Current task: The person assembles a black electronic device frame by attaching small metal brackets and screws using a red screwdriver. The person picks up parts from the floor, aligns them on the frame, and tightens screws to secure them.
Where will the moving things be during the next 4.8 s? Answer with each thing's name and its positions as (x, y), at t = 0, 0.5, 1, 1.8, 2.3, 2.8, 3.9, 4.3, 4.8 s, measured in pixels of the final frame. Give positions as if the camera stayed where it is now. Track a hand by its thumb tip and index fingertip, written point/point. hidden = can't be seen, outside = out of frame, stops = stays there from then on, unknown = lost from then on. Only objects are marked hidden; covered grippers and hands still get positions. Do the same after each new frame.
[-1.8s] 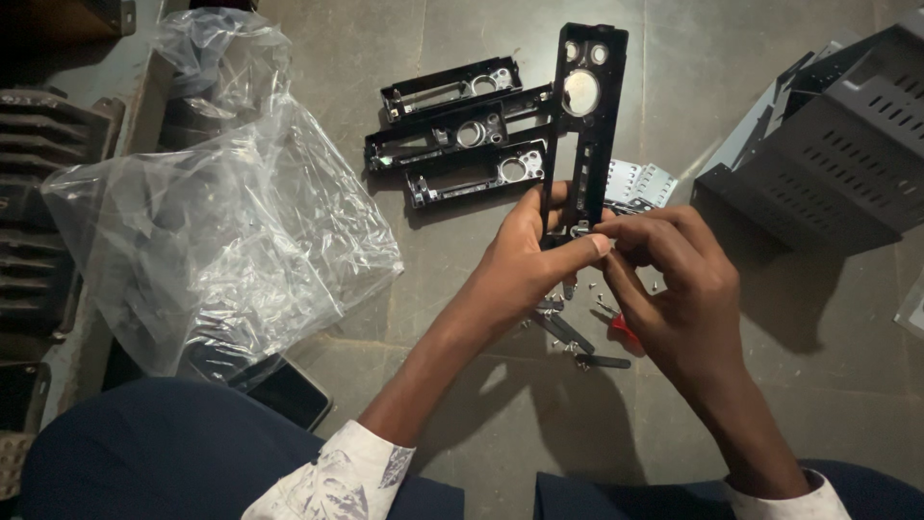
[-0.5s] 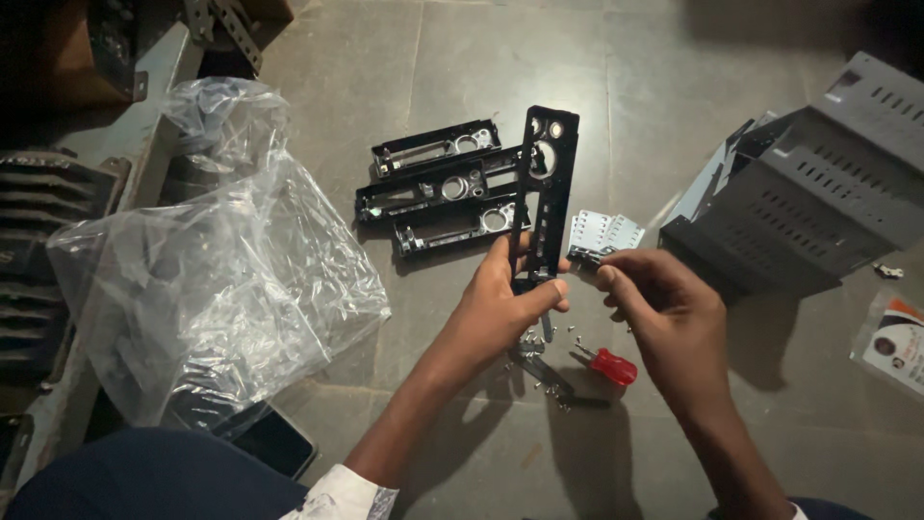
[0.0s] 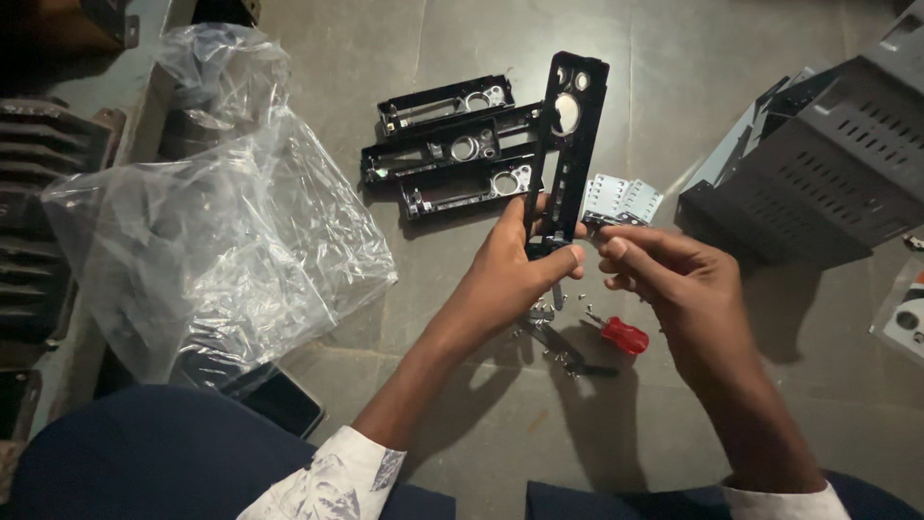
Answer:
black plastic device frame: (566, 156) (580, 161) (604, 176) (629, 194) (632, 202) (643, 208) (612, 212) (616, 216) (608, 222)
left hand: (579, 251)/(564, 205) (589, 263)/(577, 218) (598, 278)/(585, 231) (600, 297)/(583, 255) (597, 302)/(577, 252) (602, 307)/(581, 256) (615, 308)/(602, 267) (623, 311)/(607, 269) (630, 312)/(619, 279)
right hand: (622, 249)/(609, 234) (618, 251)/(609, 241) (605, 271)/(601, 259) (606, 283)/(598, 270) (601, 284)/(601, 279) (608, 280)/(617, 279) (618, 288)/(631, 277) (629, 292)/(637, 281) (636, 294)/(645, 284)

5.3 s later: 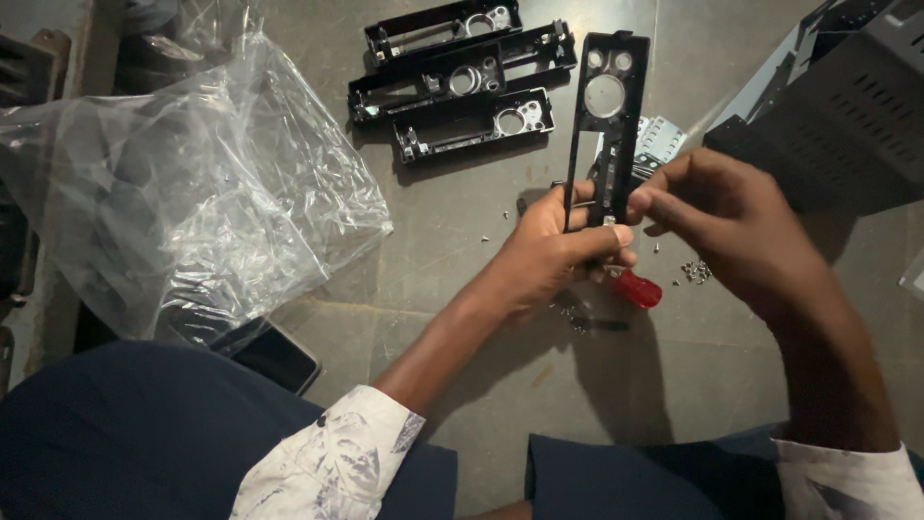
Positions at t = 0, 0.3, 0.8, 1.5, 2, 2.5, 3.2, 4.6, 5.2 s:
black plastic device frame: (605, 133) (567, 106) (579, 115) (590, 120) (607, 121) (630, 114) (642, 111) (675, 114) (687, 111)
red stubby screwdriver: (635, 287) (633, 287) (704, 194) (662, 218) (654, 218) (629, 233) (625, 245) (604, 238) (623, 253)
left hand: (623, 233)/(615, 199) (595, 203)/(592, 176) (604, 211)/(594, 178) (610, 221)/(596, 182) (615, 227)/(597, 188) (605, 227)/(586, 159) (592, 229)/(578, 149) (576, 229)/(588, 142) (584, 232)/(597, 143)
right hand: (646, 202)/(647, 199) (631, 268)/(640, 251) (689, 212)/(701, 166) (648, 236)/(652, 196) (641, 237)/(648, 199) (656, 215)/(637, 231) (604, 241)/(631, 235) (612, 239)/(613, 250) (642, 212)/(605, 258)

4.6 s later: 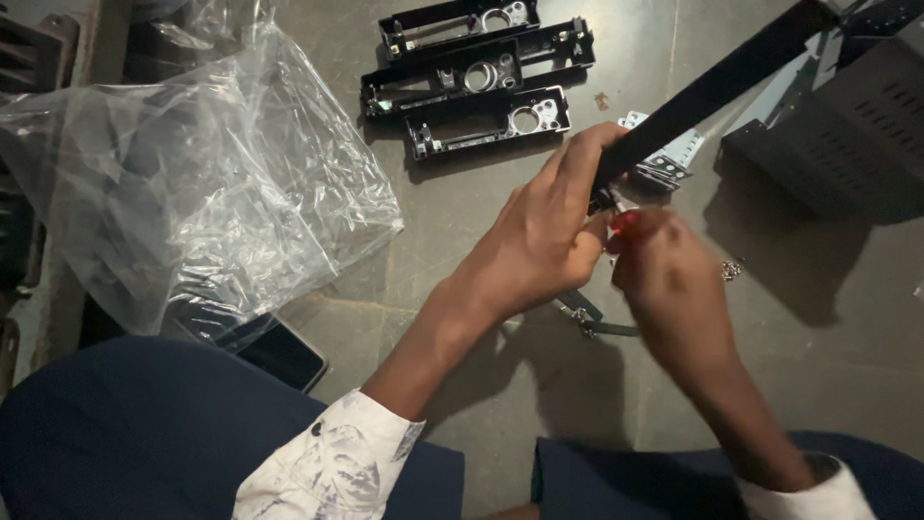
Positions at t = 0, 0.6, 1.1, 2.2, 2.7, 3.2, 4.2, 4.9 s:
black plastic device frame: (707, 95) (722, 92) (744, 95) (703, 108) (681, 110) (691, 107) (699, 100) (701, 104)
red stubby screwdriver: (627, 225) (649, 239) (651, 242) (635, 243) (614, 225) (612, 222) (633, 232) (631, 243)
left hand: (597, 217)/(614, 125) (605, 220)/(625, 125) (606, 221)/(631, 129) (592, 228)/(612, 135) (573, 224)/(600, 139) (572, 221)/(605, 127) (589, 226)/(610, 125) (589, 232)/(607, 135)
right hand: (633, 228)/(632, 240) (667, 199)/(626, 246) (679, 203)/(628, 251) (634, 224)/(618, 236) (611, 231)/(620, 239) (609, 237)/(631, 224) (615, 247)/(637, 227) (617, 253)/(655, 231)

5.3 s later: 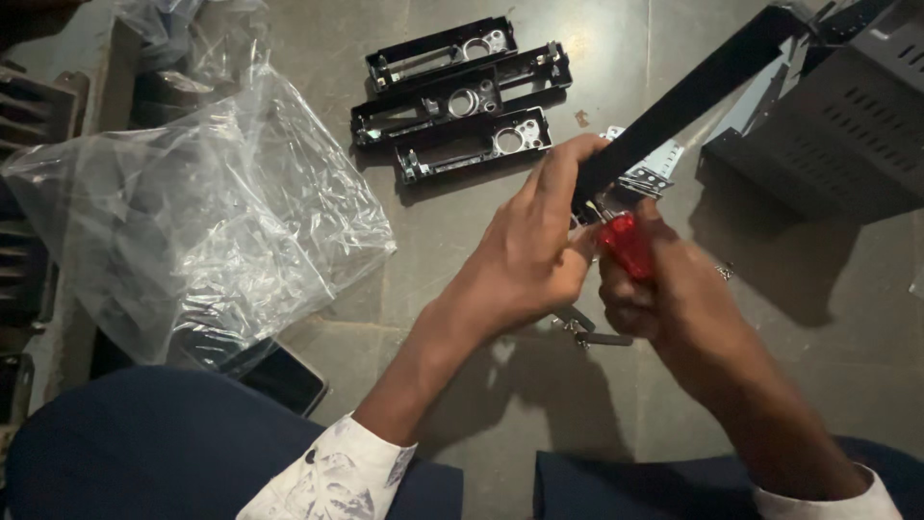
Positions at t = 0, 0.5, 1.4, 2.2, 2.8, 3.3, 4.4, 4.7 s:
black plastic device frame: (681, 104) (687, 109) (568, 111) (611, 139) (609, 140) (611, 141) (648, 142) (648, 154)
red stubby screwdriver: (624, 243) (613, 230) (701, 234) (657, 275) (683, 276) (676, 280) (719, 312) (721, 313)
left hand: (573, 233)/(594, 133) (571, 233)/(593, 136) (581, 197)/(578, 156) (601, 216)/(607, 177) (587, 207)/(607, 172) (585, 214)/(605, 176) (620, 245)/(641, 185) (627, 251)/(640, 191)
right hand: (646, 212)/(611, 259) (608, 235)/(625, 230) (649, 235)/(672, 206) (617, 251)/(623, 224) (632, 258)/(630, 225) (623, 266)/(628, 229) (660, 285)/(666, 242) (664, 281)/(660, 245)

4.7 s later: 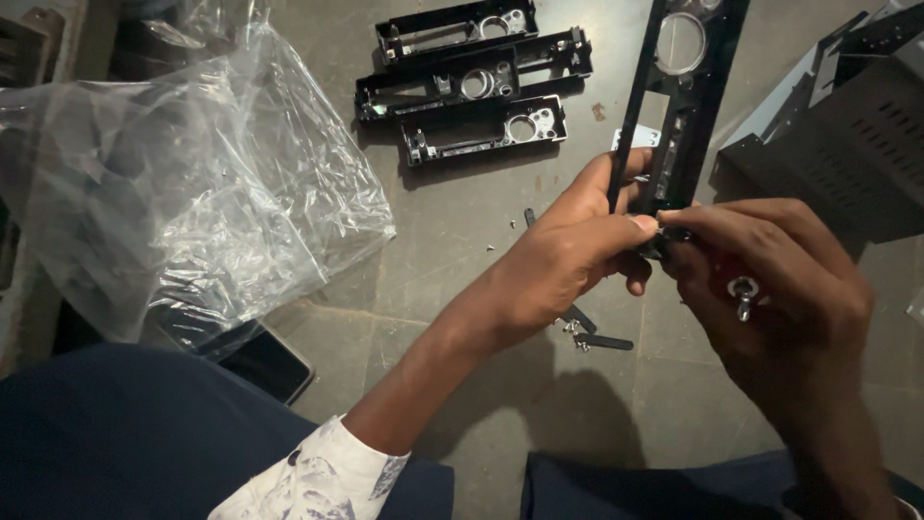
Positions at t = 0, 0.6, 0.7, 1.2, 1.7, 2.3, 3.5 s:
black plastic device frame: (673, 116) (647, 108) (649, 112) (583, 116) (571, 114) (579, 98) (627, 125)
red stubby screwdriver: (738, 286) (802, 247) (765, 248) (652, 284) (650, 288) stops
small silver screw: hidden (669, 273) (669, 273) (669, 273) (623, 286) (648, 240) (643, 254)
left hand: (644, 216)/(657, 160) (625, 206)/(650, 146) (623, 211)/(647, 150) (575, 179)/(593, 130) (568, 171)/(579, 118) (579, 183)/(593, 143) (626, 221)/(634, 190)
right hand: (676, 255)/(677, 214) (723, 232)/(746, 199) (703, 237)/(728, 212) (635, 295)/(663, 280) (623, 294)/(626, 278) (650, 250)/(654, 238) (650, 260)/(649, 242)

